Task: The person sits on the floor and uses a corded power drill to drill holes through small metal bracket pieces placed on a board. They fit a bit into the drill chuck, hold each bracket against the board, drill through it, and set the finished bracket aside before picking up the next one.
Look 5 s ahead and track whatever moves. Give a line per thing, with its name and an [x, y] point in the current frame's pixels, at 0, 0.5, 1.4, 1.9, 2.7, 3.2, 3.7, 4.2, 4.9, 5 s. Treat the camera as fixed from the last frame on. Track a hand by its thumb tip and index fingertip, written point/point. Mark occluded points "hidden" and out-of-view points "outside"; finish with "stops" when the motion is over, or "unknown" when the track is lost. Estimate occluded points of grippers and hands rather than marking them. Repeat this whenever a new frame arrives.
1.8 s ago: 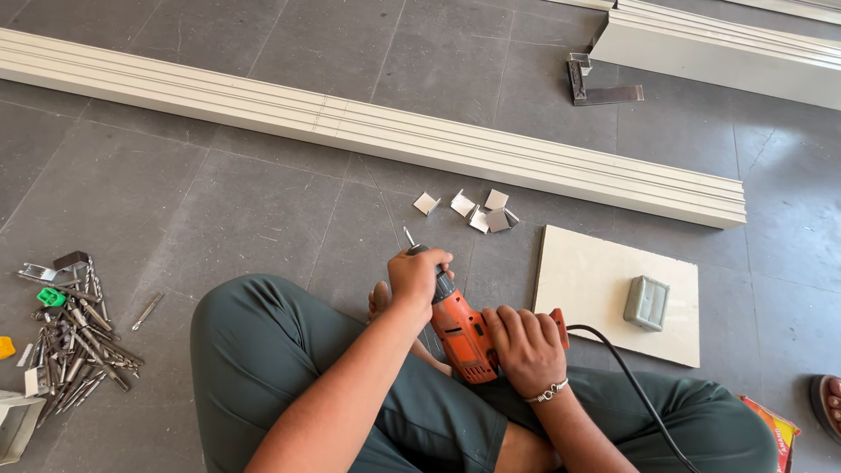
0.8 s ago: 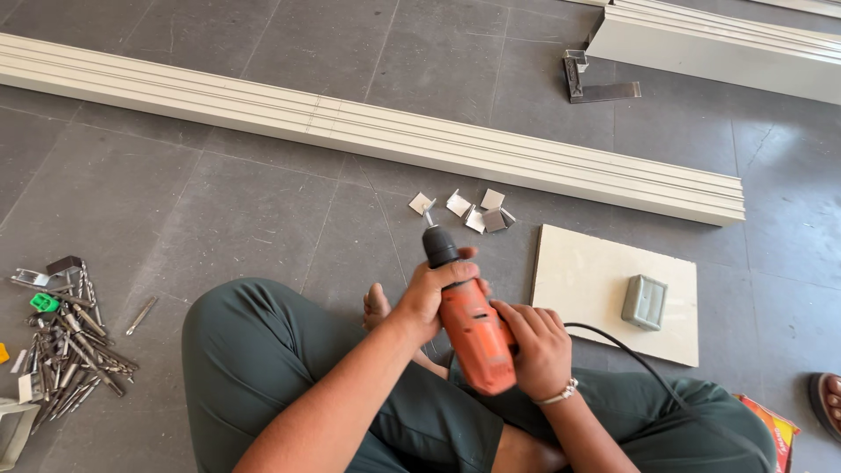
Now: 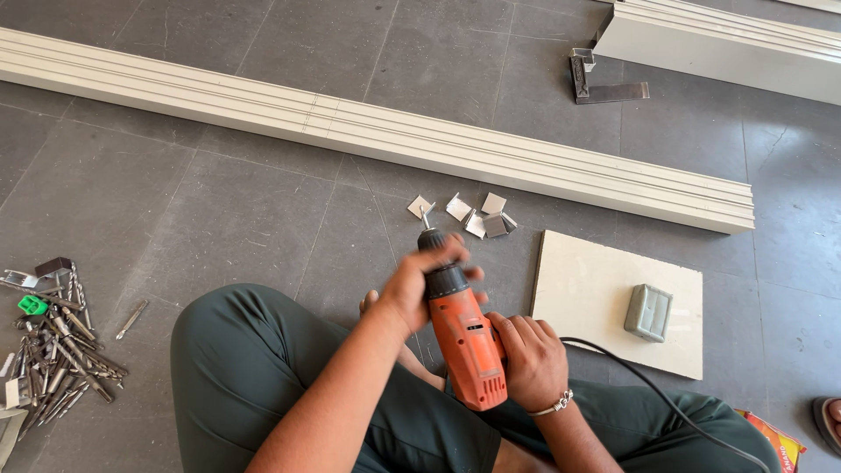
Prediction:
orange corded power drill: [464, 336] [461, 357] [457, 354] [660, 345] [825, 341] [826, 343] [756, 326] [728, 316] [721, 310] [724, 309]
small grey-green plastic box: [648, 313] [648, 313] [648, 313] [648, 313] [581, 328] [717, 347] stops
small metal angle bracket: [495, 226] [495, 226] [495, 226] [495, 226] [495, 226] [506, 272] [518, 322] [518, 309] [473, 276] [479, 268]
left hand: [450, 239]/[456, 257] [452, 245]/[443, 264] [439, 274]/[436, 281] [586, 282]/[572, 269] [576, 351]/[549, 299] [521, 248]/[526, 243] [532, 313]/[541, 315] [542, 319]/[535, 306] [505, 293]/[504, 263] [508, 284]/[506, 255]
right hand: [487, 343]/[492, 315] [485, 359]/[491, 334] [501, 364]/[494, 335] [664, 378]/[694, 353] [769, 358]/[765, 329] [772, 356]/[763, 330] [724, 352]/[712, 329] [702, 345]/[692, 324] [694, 341]/[689, 319] [696, 340]/[690, 320]

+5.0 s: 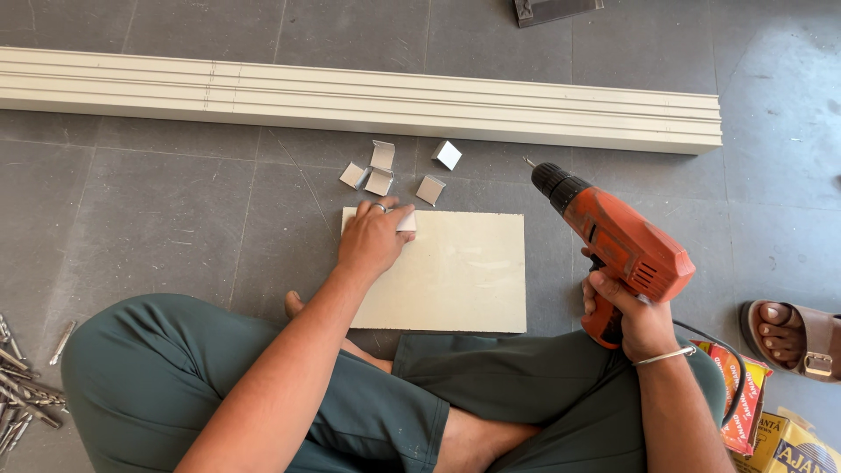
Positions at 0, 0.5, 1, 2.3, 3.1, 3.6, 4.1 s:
orange corded power drill: [620, 236] [620, 232] [609, 232] [503, 273] [468, 277] [479, 276] [606, 329]
cream rectangular board: [434, 269] [436, 283] [437, 281] [461, 273] stops
small metal angle bracket: [406, 221] [407, 228] [408, 222] [434, 228] [441, 233] [442, 216] [419, 209]
left hand: [414, 236]/[410, 205] [417, 249]/[407, 213] [407, 228]/[410, 209] [420, 235]/[424, 214] [400, 241]/[428, 221] [411, 222]/[429, 206] [406, 219]/[419, 196]
right hand: [590, 275]/[590, 253] [589, 270]/[589, 248] [582, 274]/[586, 244] [508, 330]/[530, 305] [505, 311]/[523, 284] [510, 296]/[509, 252] [578, 351]/[576, 288]

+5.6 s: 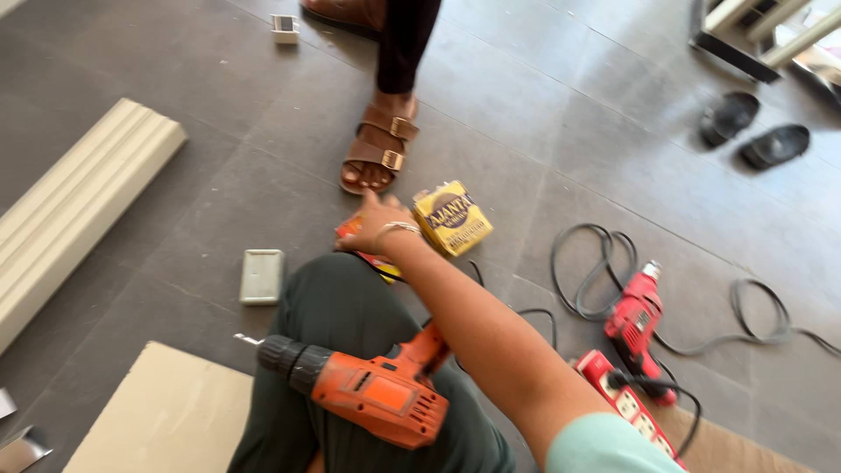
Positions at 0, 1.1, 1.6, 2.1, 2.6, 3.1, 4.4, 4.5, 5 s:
cream rectangular board: [164, 427] outside outside outside outside outside outside outside outside
small metal angle bracket: hidden outside outside [120, 405] [124, 386] [69, 347] outside outside outside
orange and yellow cardboard box: [364, 244] [102, 453] hidden hidden hidden hidden hidden hidden hidden
left hand: [74, 438]/[53, 434] outside outside [95, 439]/[84, 413] [116, 408]/[102, 387] outside/[91, 465] outside outside outside
right hand: [336, 248]/[367, 190] [53, 458]/outside [131, 368]/[169, 371] [133, 370]/[133, 363] [139, 377]/[141, 360] [67, 335]/[66, 331] outside outside [58, 436]/[105, 410]

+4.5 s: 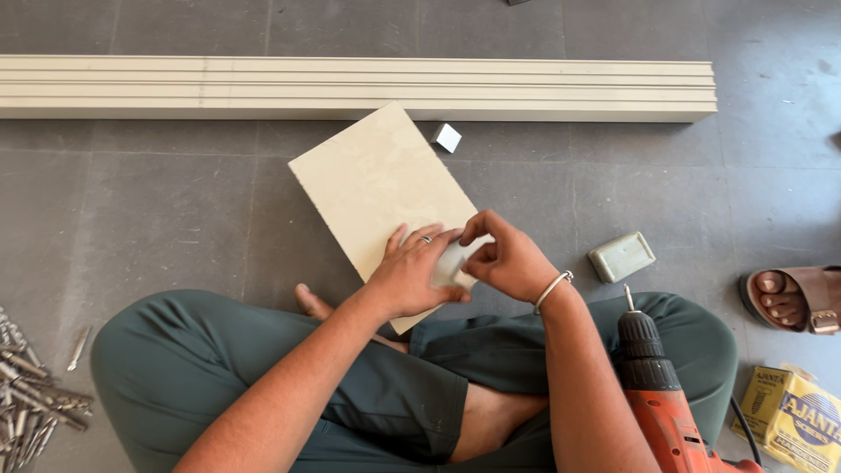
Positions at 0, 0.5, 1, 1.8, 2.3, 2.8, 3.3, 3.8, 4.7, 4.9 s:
orange corded power drill: [665, 426] [665, 426] [665, 426] [665, 426] [665, 426] [665, 426] [678, 409] [675, 414] [534, 233] [542, 229]
cream rectangular board: [394, 215] [395, 214] [425, 215] [421, 212] [417, 211] [418, 215] [427, 202] [441, 201] [451, 174] [446, 178]
small metal angle bracket: [465, 277] [366, 244] [372, 234] [383, 250] [387, 253] [390, 260] [420, 257] [435, 256] [457, 239] [453, 241]
left hand: [471, 303]/[459, 231] [393, 249]/[360, 235] [393, 241]/[369, 227] [379, 244]/[374, 238] [383, 245]/[380, 235] [385, 250]/[386, 244] [413, 246]/[414, 241] [430, 245]/[434, 240] [452, 226]/[439, 217] [450, 226]/[396, 198]
right hand: [469, 268]/[468, 240] [471, 204]/[484, 216] [503, 218]/[510, 233] [469, 223]/[502, 202] [468, 223]/[499, 198] [676, 364]/[703, 324] [716, 437]/[722, 403] [688, 451]/[723, 402] [559, 288]/[571, 240] [564, 285]/[581, 240]

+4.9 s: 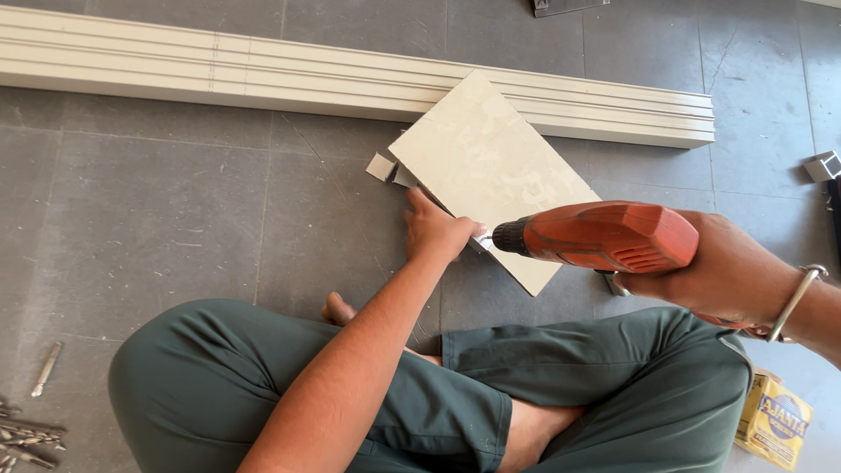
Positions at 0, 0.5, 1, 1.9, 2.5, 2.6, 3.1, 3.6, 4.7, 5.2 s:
orange corded power drill: [598, 236] [604, 228] [592, 230] [613, 250] [643, 260] [646, 263] [659, 282] stops
small metal angle bracket: [482, 242] [485, 242] [483, 242] [491, 249] [495, 252] [497, 253] [500, 255] [503, 257] [506, 260] [508, 263]
left hand: [482, 227]/[423, 196] [485, 239]/[498, 183] [473, 254]/[478, 238] [477, 260]/[481, 240] [483, 265]/[487, 246] [484, 265]/[489, 246] [488, 266]/[493, 248] [489, 269]/[497, 250] [491, 263]/[499, 254] [493, 262]/[501, 255]
right hand: [613, 288]/[622, 247] [623, 281]/[633, 248] [604, 288]/[618, 263] [662, 299]/[643, 264] [688, 301]/[655, 265] [689, 301]/[657, 267] [697, 288]/[666, 264] [694, 282]/[668, 262] [682, 281]/[672, 265] [677, 269]/[674, 252]

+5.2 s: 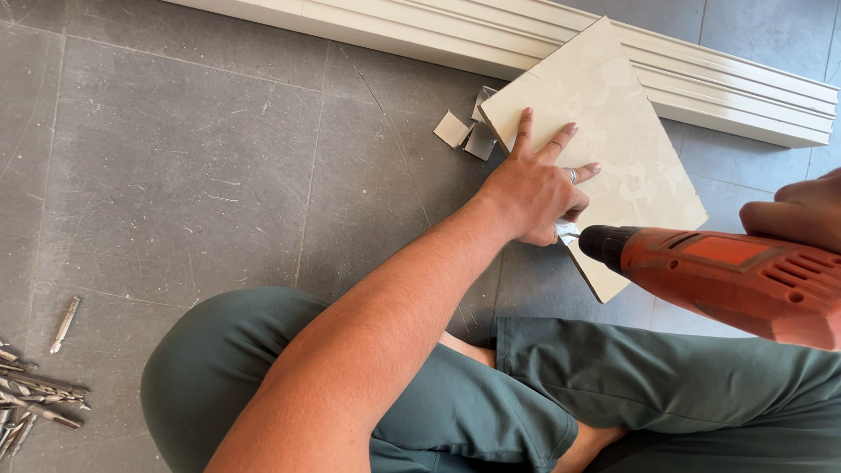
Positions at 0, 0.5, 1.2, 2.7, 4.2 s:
orange corded power drill: [727, 277] [726, 278] [733, 283] [745, 288] [756, 291]
small metal angle bracket: [568, 231] [569, 234] [573, 237] [583, 245] [587, 242]
left hand: [551, 228]/[561, 222] [554, 230]/[564, 226] [555, 231]/[568, 229] [568, 237]/[576, 234] [564, 240]/[582, 235]
right hand: [744, 261]/[742, 241] [752, 263]/[752, 240] [756, 270]/[761, 243] [776, 247]/[759, 227] [804, 239]/[785, 222]

